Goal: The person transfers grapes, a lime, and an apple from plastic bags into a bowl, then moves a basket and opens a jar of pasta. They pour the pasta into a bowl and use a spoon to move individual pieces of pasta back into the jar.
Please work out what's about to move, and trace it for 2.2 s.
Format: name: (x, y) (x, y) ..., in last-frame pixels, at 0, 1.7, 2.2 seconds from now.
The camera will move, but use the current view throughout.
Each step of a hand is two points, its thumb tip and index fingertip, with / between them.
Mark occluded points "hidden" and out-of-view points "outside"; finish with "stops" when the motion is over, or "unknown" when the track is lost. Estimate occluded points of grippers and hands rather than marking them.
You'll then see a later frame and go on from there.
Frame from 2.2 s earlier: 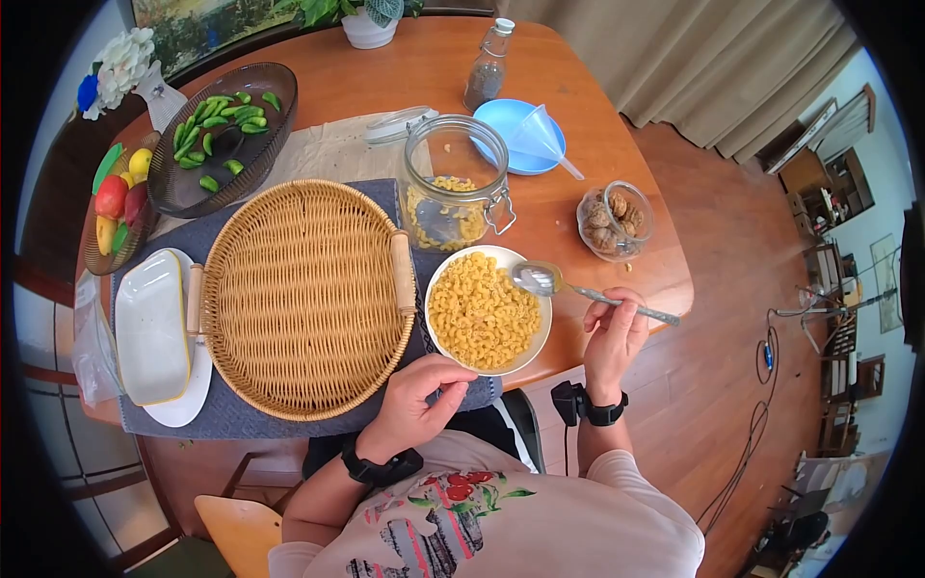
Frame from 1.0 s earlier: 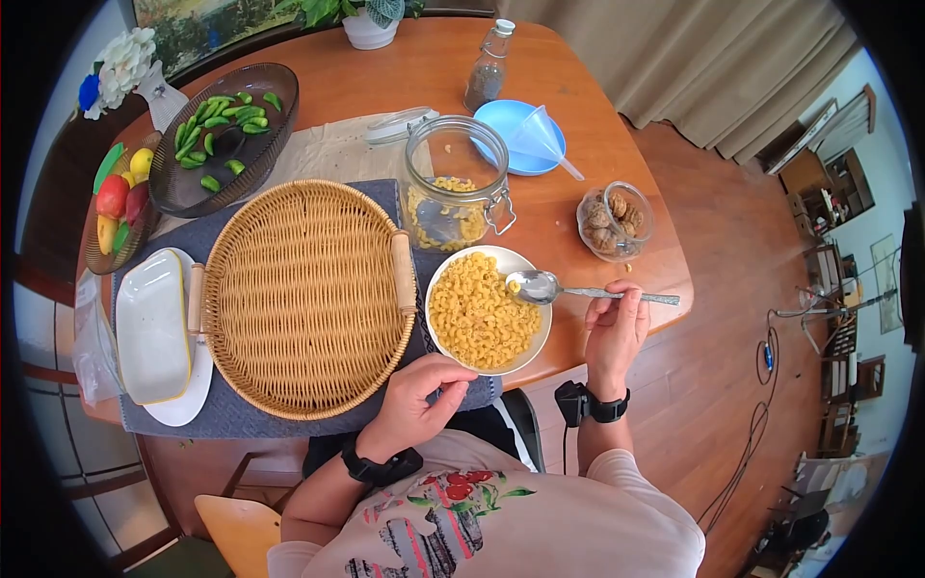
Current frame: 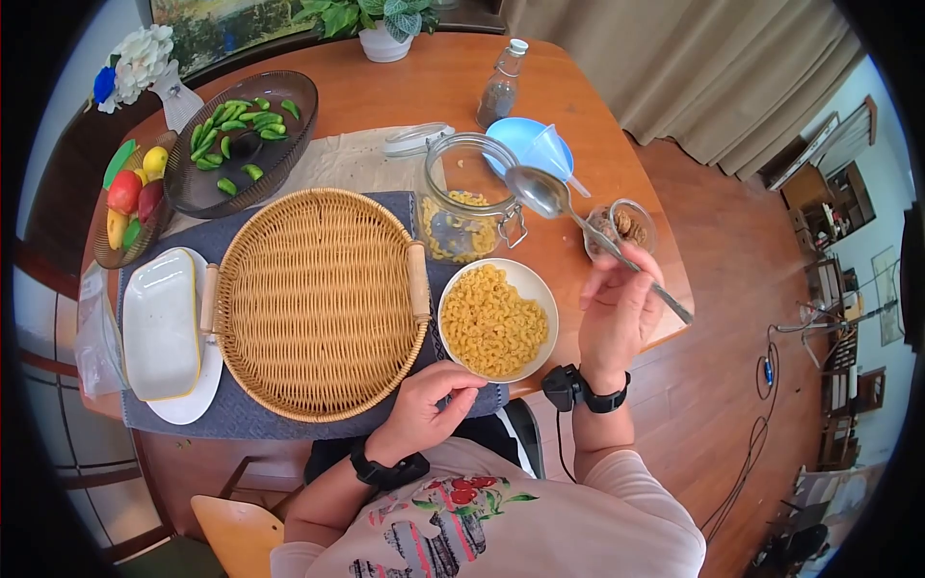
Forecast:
metal spoon: (585, 227) (586, 300) (588, 300)
right hand: (650, 277)/(623, 250) (642, 298)/(617, 295) (646, 300)/(620, 297)

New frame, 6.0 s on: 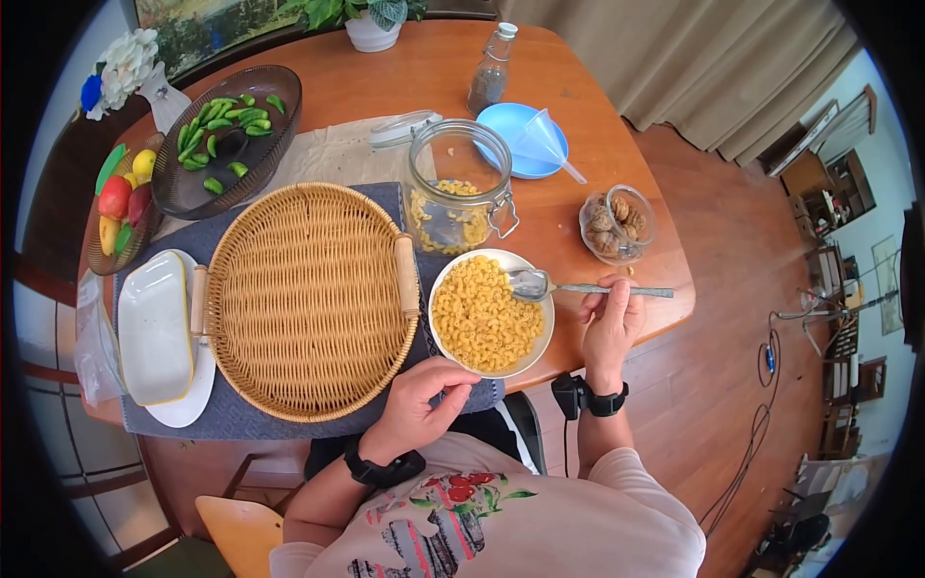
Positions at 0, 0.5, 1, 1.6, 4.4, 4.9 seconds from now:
metal spoon: (574, 288) (569, 287) (573, 287) (577, 205) (571, 283) (576, 289)
yellow macaroni piece: hidden hidden (508, 285) (493, 178) hidden hidden
right hand: (624, 282)/(600, 284) (621, 283)/(599, 284) (635, 282)/(612, 282) (657, 235)/(625, 219) (628, 282)/(604, 280) (639, 282)/(614, 282)

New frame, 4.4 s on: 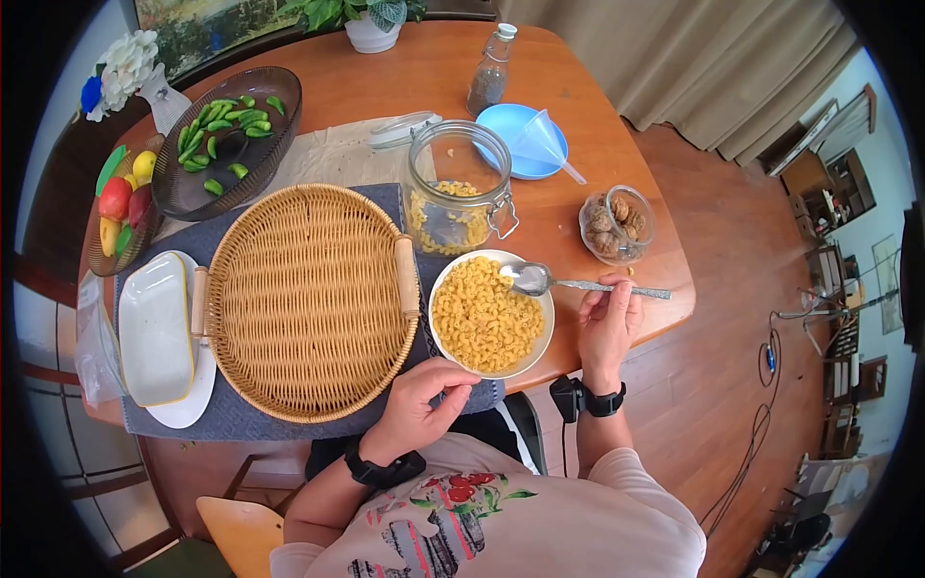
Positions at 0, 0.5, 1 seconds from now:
metal spoon: (571, 283) (576, 290) (590, 217)
yellow macaroni piece: hidden (510, 290) (502, 186)
right hand: (627, 282)/(604, 281) (638, 282)/(614, 283) (668, 249)/(636, 229)

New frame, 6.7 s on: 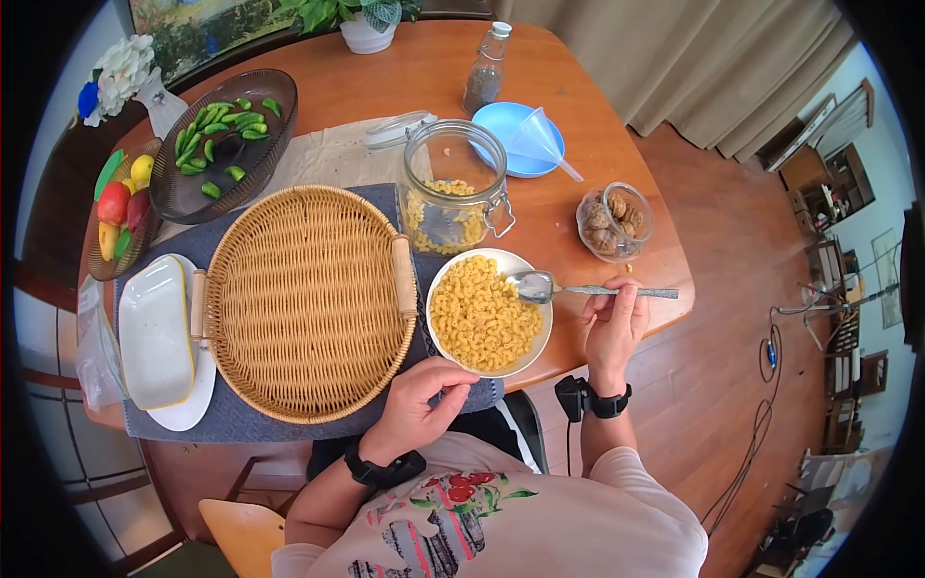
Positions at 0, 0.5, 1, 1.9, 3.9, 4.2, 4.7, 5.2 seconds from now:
metal spoon: (577, 289) (584, 293) (583, 215) (580, 282) (582, 290) (573, 299) (573, 291) (577, 291)
yellow macaroni piece: hidden (518, 292) (496, 182) hidden hidden hidden hidden hidden
right hand: (631, 286)/(608, 284) (645, 288)/(620, 286) (662, 251)/(632, 234) (625, 291)/(602, 283) (632, 294)/(610, 291) (607, 309)/(591, 300) (631, 288)/(608, 288) (642, 284)/(617, 285)

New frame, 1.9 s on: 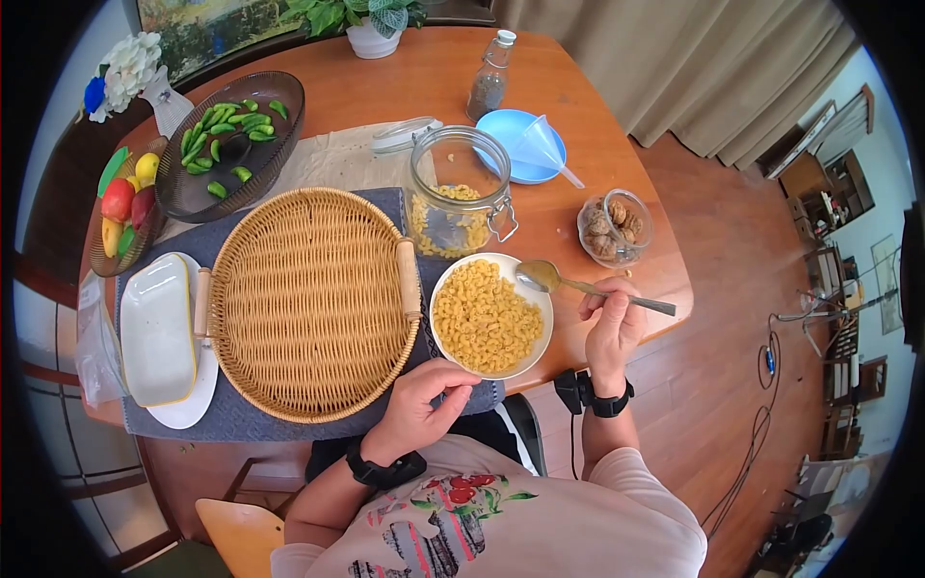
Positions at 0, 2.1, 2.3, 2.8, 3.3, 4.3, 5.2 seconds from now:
metal spoon: (581, 286) (583, 295) (574, 302) (574, 295) (578, 295) (578, 279) (556, 279)
right hand: (624, 295)/(602, 287) (631, 299)/(609, 295) (607, 312)/(591, 304) (630, 293)/(607, 293) (641, 289)/(617, 290) (659, 287)/(626, 270) (584, 277)/(562, 274)

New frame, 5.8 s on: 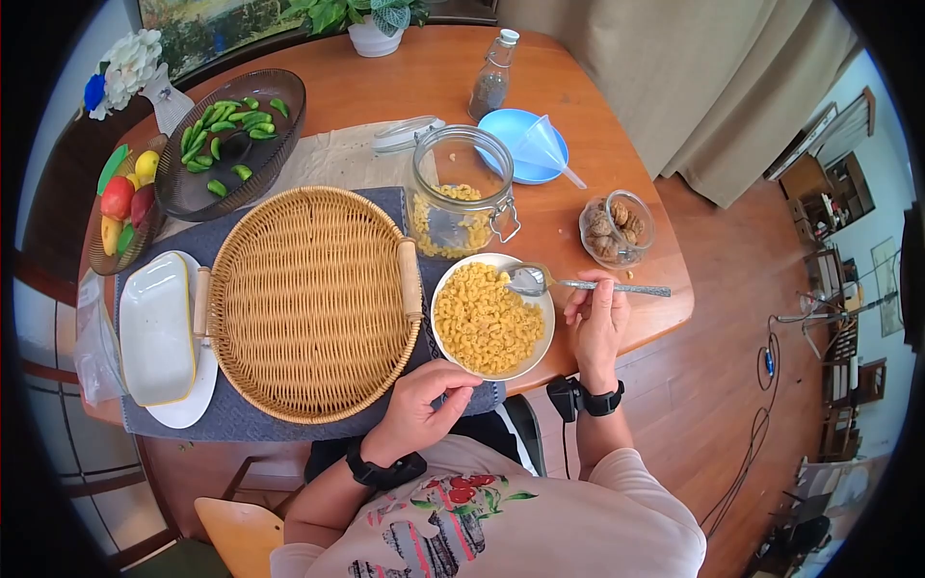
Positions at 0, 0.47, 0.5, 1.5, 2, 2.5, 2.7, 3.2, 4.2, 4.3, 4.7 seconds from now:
metal spoon: (574, 283) (582, 286) (584, 286) (588, 279) (576, 290) (579, 288) (576, 287) (570, 290) (572, 291) (581, 291) (593, 213)
yellow macaroni piece: hidden hidden hidden hidden hidden hidden hidden hidden (508, 287) (513, 288) (511, 181)
right hand: (607, 279)/(582, 276) (624, 279)/(597, 278) (626, 278)/(599, 278) (645, 276)/(609, 259) (596, 287)/(578, 285) (615, 282)/(591, 281) (615, 280)/(591, 279) (601, 284)/(581, 282) (615, 285)/(593, 285) (624, 285)/(602, 285) (646, 236)/(619, 216)

